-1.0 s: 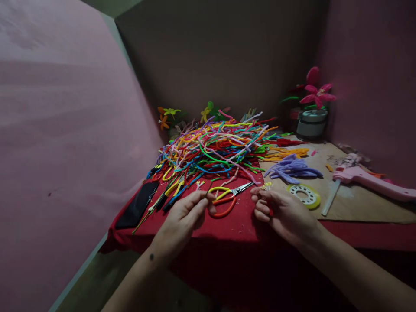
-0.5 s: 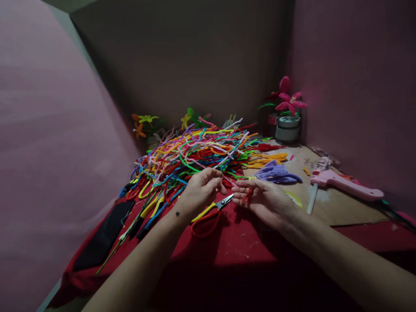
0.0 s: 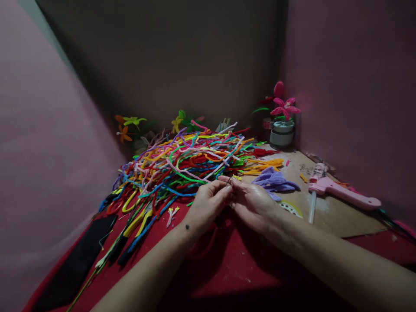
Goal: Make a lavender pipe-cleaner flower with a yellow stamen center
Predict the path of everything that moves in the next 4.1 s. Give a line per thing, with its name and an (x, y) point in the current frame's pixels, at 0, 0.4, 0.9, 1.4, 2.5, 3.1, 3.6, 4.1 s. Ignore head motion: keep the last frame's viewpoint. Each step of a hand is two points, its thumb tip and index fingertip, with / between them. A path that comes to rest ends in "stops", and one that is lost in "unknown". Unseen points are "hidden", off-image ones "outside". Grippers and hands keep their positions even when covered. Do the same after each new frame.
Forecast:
yellow-tipped stamen bunch: (236, 179) (231, 181) (239, 179) (238, 180) (236, 183) (238, 185) (227, 183) (230, 185)
yellowish clear tape roll: (291, 209) (291, 209) (291, 209) (291, 209) (291, 209) (291, 209) (291, 209) (281, 213)
left hand: (236, 188)/(237, 192) (236, 190)/(232, 197) (229, 188)/(232, 193) (229, 191)/(232, 193) (227, 191)/(231, 197) (223, 190)/(227, 191) (227, 193)/(227, 196) (231, 193)/(230, 195)
right hand: (229, 179)/(225, 177) (228, 189)/(228, 188) (231, 186)/(232, 182) (231, 187)/(229, 184) (231, 187)/(232, 189) (231, 188)/(233, 191) (266, 180)/(264, 176) (287, 227)/(284, 226)

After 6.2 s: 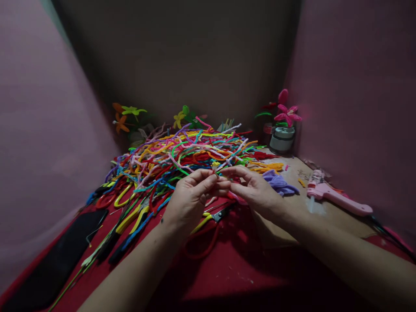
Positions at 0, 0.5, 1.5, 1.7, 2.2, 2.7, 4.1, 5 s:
yellow-tipped stamen bunch: (215, 166) (212, 165) (220, 170) (219, 173) (230, 180) (231, 180) (233, 186) (234, 183)
yellowish clear tape roll: (246, 198) (227, 199) (244, 193) (242, 198) (242, 204) (241, 204) (242, 201) (242, 199)
left hand: (218, 176)/(218, 176) (216, 177)/(214, 177) (221, 180)/(222, 180) (221, 183)/(221, 185) (230, 190)/(230, 192) (230, 186)/(231, 191) (229, 192)/(223, 200) (229, 193)/(231, 192)
right hand: (227, 184)/(221, 177) (227, 188)/(222, 188) (232, 181)/(236, 190) (232, 184)/(230, 190) (229, 185)/(230, 194) (232, 185)/(229, 192) (232, 191)/(230, 193) (233, 188)/(232, 190)

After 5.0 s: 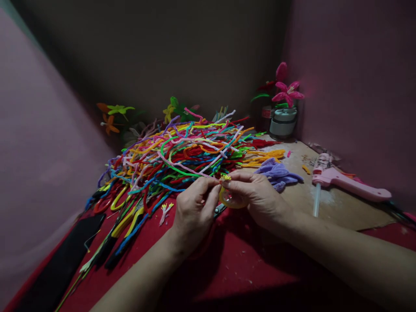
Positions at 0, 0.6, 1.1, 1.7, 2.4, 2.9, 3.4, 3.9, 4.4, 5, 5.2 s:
yellow-tipped stamen bunch: (226, 179) (226, 182) (226, 178) (225, 179) (224, 178) (223, 177) (221, 175) (223, 177) (224, 178) (234, 166) (232, 169)
yellowish clear tape roll: (233, 197) (232, 201) (233, 199) (233, 198) (234, 200) (229, 197) (233, 201) (235, 201) (235, 201) (245, 190) (243, 192)
left hand: (221, 190)/(223, 188) (218, 187)/(216, 196) (222, 192)/(221, 187) (221, 186)/(222, 192) (220, 190)/(223, 192) (219, 187)/(221, 191) (218, 184)/(220, 189) (221, 185)/(218, 198) (220, 185)/(219, 201) (212, 197)/(213, 200) (211, 198)/(211, 202)
right hand: (224, 184)/(224, 186) (223, 190)/(220, 188) (224, 183)/(227, 188) (225, 186)/(224, 184) (224, 186)/(223, 185) (223, 189)/(225, 193) (223, 188)/(217, 185) (223, 186)/(220, 189) (223, 187)/(223, 190) (231, 174)/(233, 177) (229, 178)/(231, 179)

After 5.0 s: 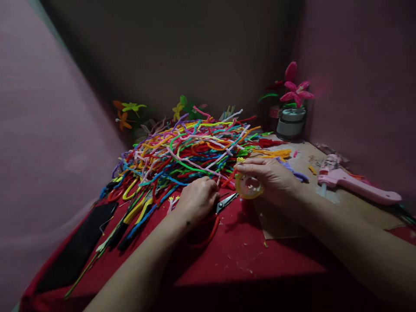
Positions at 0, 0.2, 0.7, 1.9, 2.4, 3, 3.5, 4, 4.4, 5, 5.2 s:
yellow-tipped stamen bunch: (240, 161) (237, 164) (237, 165) (235, 167) (235, 168) (235, 169) (235, 174) (237, 167) (239, 164) (237, 165) (236, 167)
yellowish clear tape roll: (249, 185) (248, 187) (246, 187) (245, 189) (242, 191) (242, 192) (242, 196) (240, 190) (243, 187) (245, 190) (244, 192)
left hand: (217, 191)/(217, 194) (216, 192)/(215, 197) (214, 174)/(214, 178) (229, 183)/(232, 183) (229, 186)/(235, 178) (226, 187)/(231, 185) (227, 185)/(227, 193) (228, 178)/(227, 190) (230, 181)/(231, 184) (232, 179)/(232, 186) (231, 178)/(226, 191)
right hand: (237, 169)/(239, 172) (234, 172)/(236, 174) (234, 172)/(237, 176) (234, 174)/(238, 179) (234, 176)/(232, 179) (233, 177)/(233, 182) (233, 183)/(232, 188) (234, 175)/(236, 182) (237, 171)/(239, 177) (236, 173)/(234, 176) (233, 176)/(231, 178)

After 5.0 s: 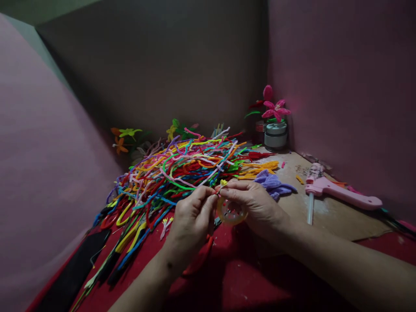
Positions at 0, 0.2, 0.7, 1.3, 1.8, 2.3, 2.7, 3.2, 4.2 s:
yellow-tipped stamen bunch: (223, 184) (222, 186) (217, 186) (218, 187) (223, 187) (218, 190) (219, 192) (220, 189) (219, 194)
thin craft wire: (218, 192) (216, 196) (212, 195) (214, 198) (217, 196) (215, 200) stops
left hand: (220, 198)/(221, 204) (218, 198)/(214, 211) (213, 197)/(210, 207) (214, 203)/(216, 205) (221, 206)/(222, 209) (216, 204)/(214, 213) (213, 205)/(217, 218) (213, 210)/(218, 206) (214, 203)/(218, 216)
right hand: (222, 193)/(222, 195) (219, 195)/(219, 197) (222, 192)/(219, 198) (219, 201)/(217, 203) (221, 195)/(220, 198) (219, 201)/(216, 199) (219, 202)/(218, 208) (219, 198)/(216, 203) (219, 200)/(216, 207)

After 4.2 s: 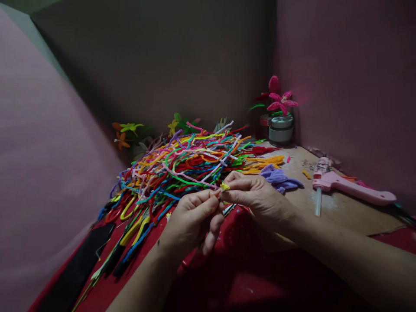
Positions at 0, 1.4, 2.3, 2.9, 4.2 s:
yellow-tipped stamen bunch: (224, 187) (225, 183) (242, 159) (241, 161) (248, 158)
thin craft wire: (218, 194) (219, 193) (225, 188) (228, 191) (227, 186)
left hand: (219, 197)/(222, 210) (218, 198)/(225, 207) (221, 201)/(228, 209) (226, 204)/(227, 212) (217, 206)/(220, 207)
right hand: (224, 194)/(221, 201) (222, 196)/(221, 205) (236, 165)/(236, 166) (235, 168)/(233, 171) (241, 163)/(244, 162)

